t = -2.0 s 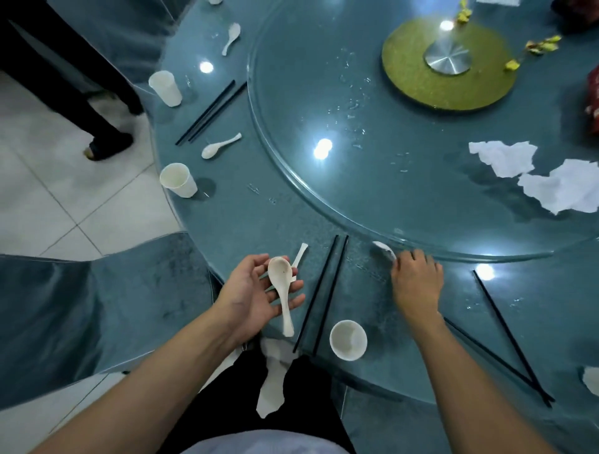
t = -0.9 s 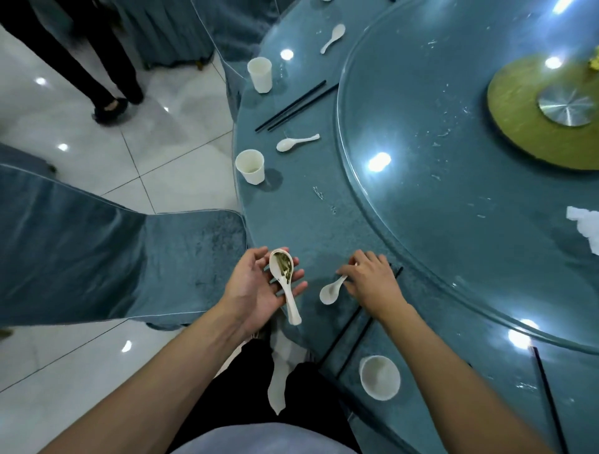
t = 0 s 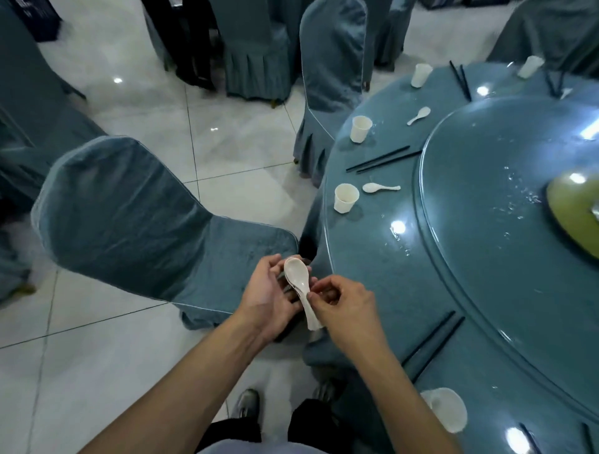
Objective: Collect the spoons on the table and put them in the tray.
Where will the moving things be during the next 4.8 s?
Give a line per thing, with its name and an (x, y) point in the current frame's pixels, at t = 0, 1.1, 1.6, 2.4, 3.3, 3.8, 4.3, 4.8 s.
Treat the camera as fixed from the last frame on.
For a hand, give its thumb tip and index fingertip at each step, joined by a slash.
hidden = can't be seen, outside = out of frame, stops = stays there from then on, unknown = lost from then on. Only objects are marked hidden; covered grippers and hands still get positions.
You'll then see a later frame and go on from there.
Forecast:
white ceramic spoon stack: (303, 294) (317, 227) (306, 221) (215, 214) outside outside (17, 60) (128, 35)
white ceramic spoon: (379, 188) (379, 188) (375, 189) (213, 196) hidden hidden hidden hidden
left hand: (280, 259)/(304, 262) (306, 200)/(322, 206) (293, 195)/(308, 203) (178, 185)/(207, 190) outside outside (8, 29)/(34, 49) (130, 7)/(146, 30)
right hand: (308, 294)/(313, 293) (385, 210)/(386, 203) (385, 192)/(389, 191) (225, 207)/(224, 206) outside (10, 116)/(20, 99) (61, 76)/(75, 64) (155, 58)/(169, 52)

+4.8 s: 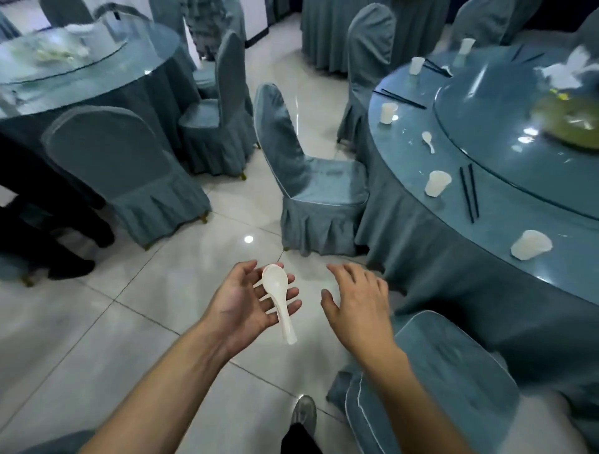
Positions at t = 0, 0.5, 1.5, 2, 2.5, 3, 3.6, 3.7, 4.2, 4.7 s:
white ceramic spoon stack: (279, 300) (309, 187) (375, 100) (375, 100) (369, 92) (317, 87) (218, 91) (214, 87) (228, 55) (258, 32)
white ceramic spoon: (429, 140) (429, 140) (428, 137) (427, 154) (422, 143) (315, 101) hidden hidden hidden hidden
left hand: (258, 265)/(281, 272) (300, 161)/(315, 174) (372, 83)/(382, 93) (372, 86)/(381, 95) (362, 76)/(372, 84) (303, 72)/(314, 78) (206, 77)/(219, 84) (203, 73)/(216, 80) (221, 40)/(232, 50) (256, 18)/(264, 28)
right hand: (327, 293)/(334, 270) (352, 197)/(359, 185) (425, 131)/(428, 132) (434, 142)/(434, 146) (421, 129)/(422, 135) (321, 74)/(326, 77) (236, 81)/(238, 78) (232, 80)/(234, 75) (246, 60)/(250, 54) (273, 39)/(279, 35)

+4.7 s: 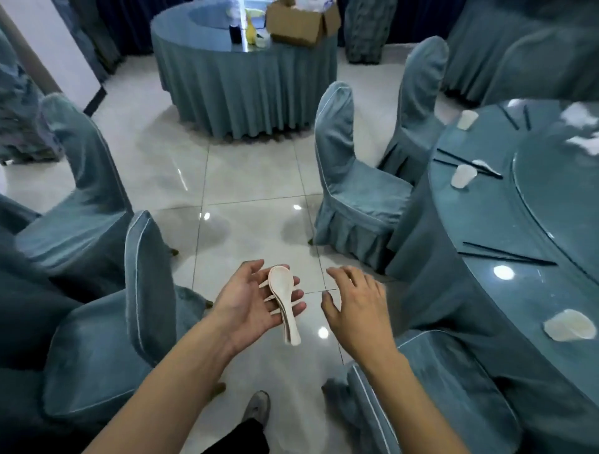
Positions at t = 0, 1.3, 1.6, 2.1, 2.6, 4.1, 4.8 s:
white ceramic spoon stack: (285, 301) (417, 122) (433, 111) (445, 118) (445, 112) (295, 74) (311, 42)
white ceramic spoon: (485, 166) (485, 166) (485, 166) (481, 164) (480, 164) (295, 83) hidden
left hand: (263, 265)/(287, 273) (418, 100)/(426, 115) (437, 94)/(444, 105) (449, 104)/(455, 115) (444, 98)/(452, 108) (286, 61)/(295, 67) (307, 30)/(315, 38)
right hand: (327, 294)/(331, 273) (449, 143)/(455, 141) (472, 139)/(478, 139) (491, 159)/(492, 160) (491, 159)/(490, 162) (303, 61)/(304, 63) (328, 52)/(332, 46)

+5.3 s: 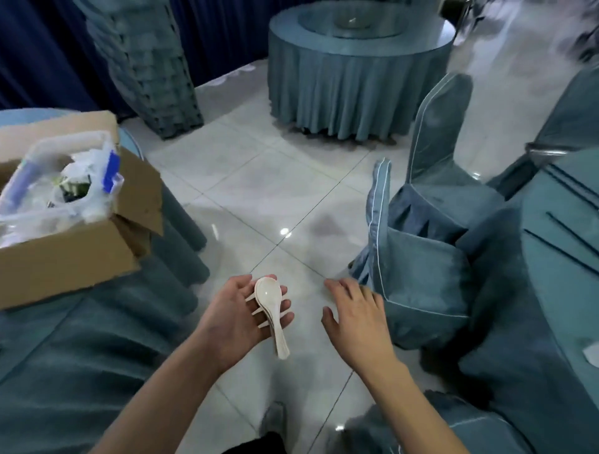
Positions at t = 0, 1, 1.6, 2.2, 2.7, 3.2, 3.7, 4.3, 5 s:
white ceramic spoon stack: (271, 314) (330, 101) (372, 57) (444, 23) (497, 21) (559, 42) outside outside outside
left hand: (251, 280)/(274, 284) (327, 79)/(336, 92) (374, 41)/(380, 53) (449, 9)/(452, 20) (505, 9)/(505, 19) (573, 32)/(570, 41) outside outside outside
right hand: (327, 311)/(329, 285) (358, 114)/(364, 102) (392, 62)/(401, 61) (458, 40)/(467, 39) (508, 35)/(517, 34) (560, 57)/(572, 57) outside outside outside

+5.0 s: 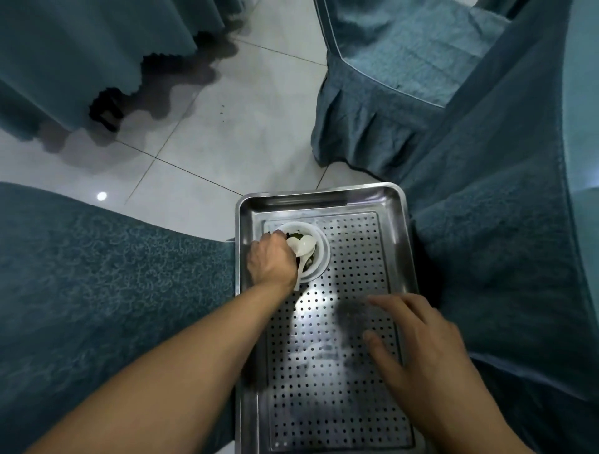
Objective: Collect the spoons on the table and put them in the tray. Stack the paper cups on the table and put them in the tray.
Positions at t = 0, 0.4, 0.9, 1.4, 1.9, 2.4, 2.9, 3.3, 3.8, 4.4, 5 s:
left hand: (282, 247)/(285, 244) (315, 296)/(314, 271) (576, 415)/(562, 334) outside outside unknown
right hand: (365, 336)/(360, 300) (404, 330)/(409, 289) outside outside outside unknown

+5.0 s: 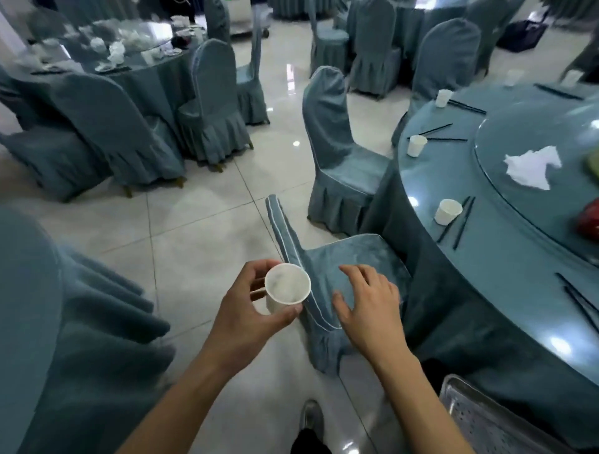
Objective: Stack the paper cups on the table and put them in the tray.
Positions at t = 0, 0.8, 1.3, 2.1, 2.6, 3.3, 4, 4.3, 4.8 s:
white paper cup: (286, 287) (333, 152) (353, 148) (327, 109) (309, 79) (363, 72) (359, 56) (336, 47) (302, 32)
white paper cup: (447, 212) (447, 212) (449, 210) (338, 113) (316, 89) (366, 84) (362, 66) (339, 57) (307, 42)
white paper cup: (416, 145) (416, 145) (416, 145) (416, 145) (416, 145) (417, 144) (387, 47) (344, 54) (310, 41)
left hand: (302, 310)/(282, 268) (331, 176)/(339, 152) (346, 167)/(357, 148) (329, 129)/(338, 115) (311, 95)/(318, 84) (360, 88)/(367, 75) (360, 69)/(363, 57) (340, 58)/(340, 50) (305, 44)/(308, 35)
right hand: (338, 293)/(345, 270) (393, 200)/(406, 196) (434, 206)/(466, 211) (328, 112)/(346, 104) (314, 82)/(330, 74) (407, 137)/(427, 138) (379, 41)/(394, 37) (335, 47)/(345, 39) (308, 28)/(318, 27)

